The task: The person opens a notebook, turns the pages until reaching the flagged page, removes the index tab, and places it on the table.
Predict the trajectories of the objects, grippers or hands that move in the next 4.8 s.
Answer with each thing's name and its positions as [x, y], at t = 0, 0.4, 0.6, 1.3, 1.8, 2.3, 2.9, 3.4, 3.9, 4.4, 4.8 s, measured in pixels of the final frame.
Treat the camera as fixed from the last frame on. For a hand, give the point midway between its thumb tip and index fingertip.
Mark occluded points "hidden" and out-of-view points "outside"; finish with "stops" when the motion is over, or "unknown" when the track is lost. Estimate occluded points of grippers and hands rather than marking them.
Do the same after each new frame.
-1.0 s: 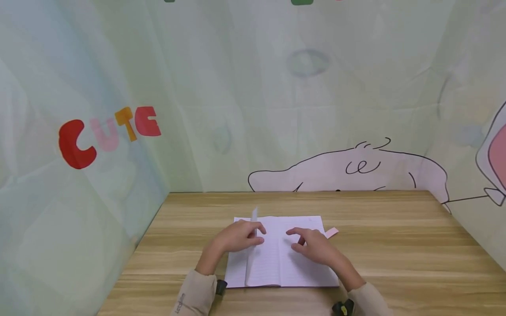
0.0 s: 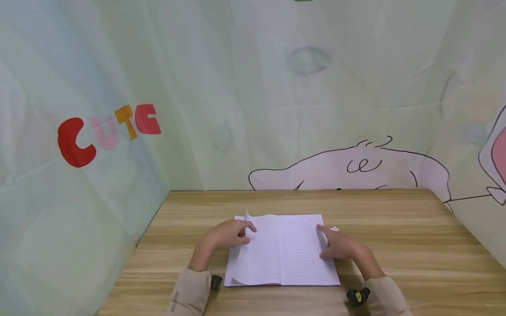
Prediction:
left hand: [243, 235] [238, 235] [238, 236] [236, 237] [236, 238] [237, 239] [236, 237] [233, 236] [232, 241] stops
right hand: [308, 239] [310, 241] [310, 241] [306, 243] [311, 245] [306, 240] [306, 245] [309, 245] [306, 233] [296, 220] [287, 225]

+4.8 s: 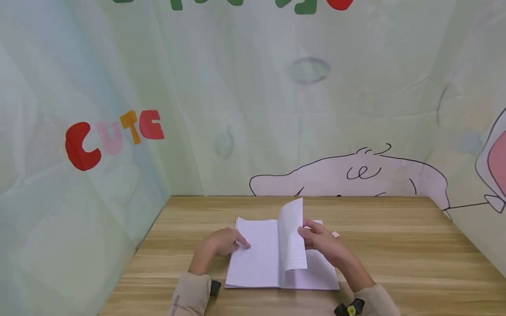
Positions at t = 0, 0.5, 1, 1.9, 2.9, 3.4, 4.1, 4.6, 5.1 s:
left hand: [234, 246] [235, 245] [242, 239] [258, 237] [244, 239] [238, 242] [237, 247] stops
right hand: [287, 230] [278, 235] [269, 236] [270, 239] [302, 237] [310, 239] [308, 242] stops

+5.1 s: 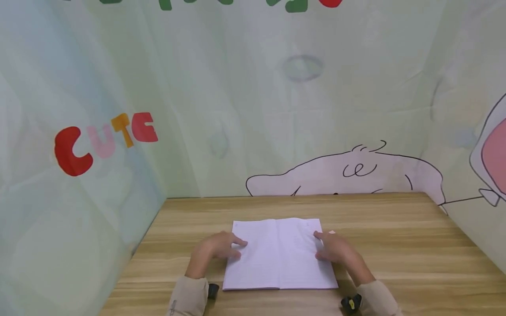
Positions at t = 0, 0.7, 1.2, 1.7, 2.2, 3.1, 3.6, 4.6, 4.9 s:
left hand: [234, 249] [233, 249] [232, 250] [232, 250] [231, 250] [231, 251] [233, 250] [263, 239] [261, 243]
right hand: [305, 243] [305, 240] [308, 229] [306, 235] [301, 233] [280, 233] [275, 235] [267, 234] [269, 235]

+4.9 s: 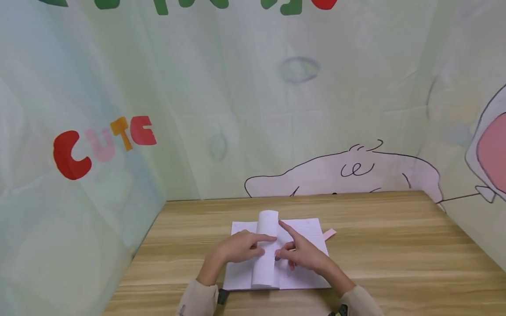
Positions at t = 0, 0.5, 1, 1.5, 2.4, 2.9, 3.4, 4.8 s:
left hand: [260, 243] [253, 245] [247, 245] [240, 241] [233, 247] [232, 250] stops
right hand: [268, 235] [277, 237] [290, 239] [301, 239] [304, 241] [303, 242] [306, 243] [308, 240]

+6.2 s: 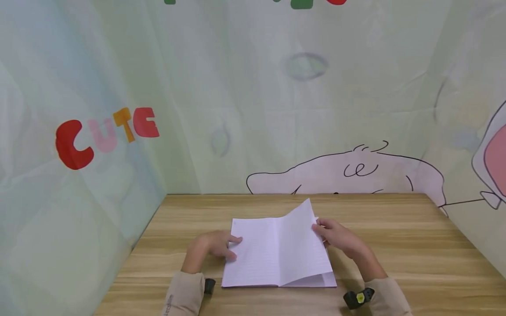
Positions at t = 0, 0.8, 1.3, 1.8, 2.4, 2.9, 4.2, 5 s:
left hand: [229, 248] [229, 247] [231, 247] [248, 237] [267, 235] [267, 240] [254, 246] [255, 237]
right hand: [301, 228] [285, 230] [277, 240] [273, 238] [268, 242] [266, 242] [291, 242] [307, 237]

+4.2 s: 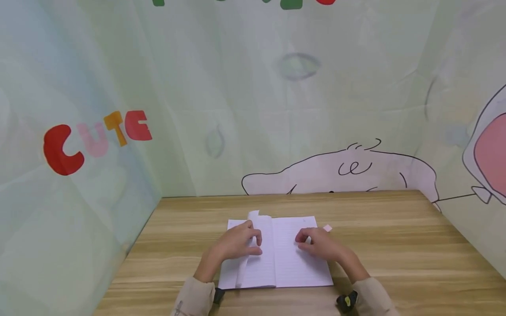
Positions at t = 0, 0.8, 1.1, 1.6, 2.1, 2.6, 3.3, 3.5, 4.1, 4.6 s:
pink index tab: [326, 230] [318, 235] [317, 236] [317, 236] [318, 240] [330, 239] stops
left hand: [250, 248] [251, 238] [253, 244] [261, 252] [261, 255] [254, 255] stops
right hand: [287, 242] [303, 236] [303, 236] [304, 236] [308, 234] [317, 238] [318, 243] [318, 243] [319, 242] [322, 240]

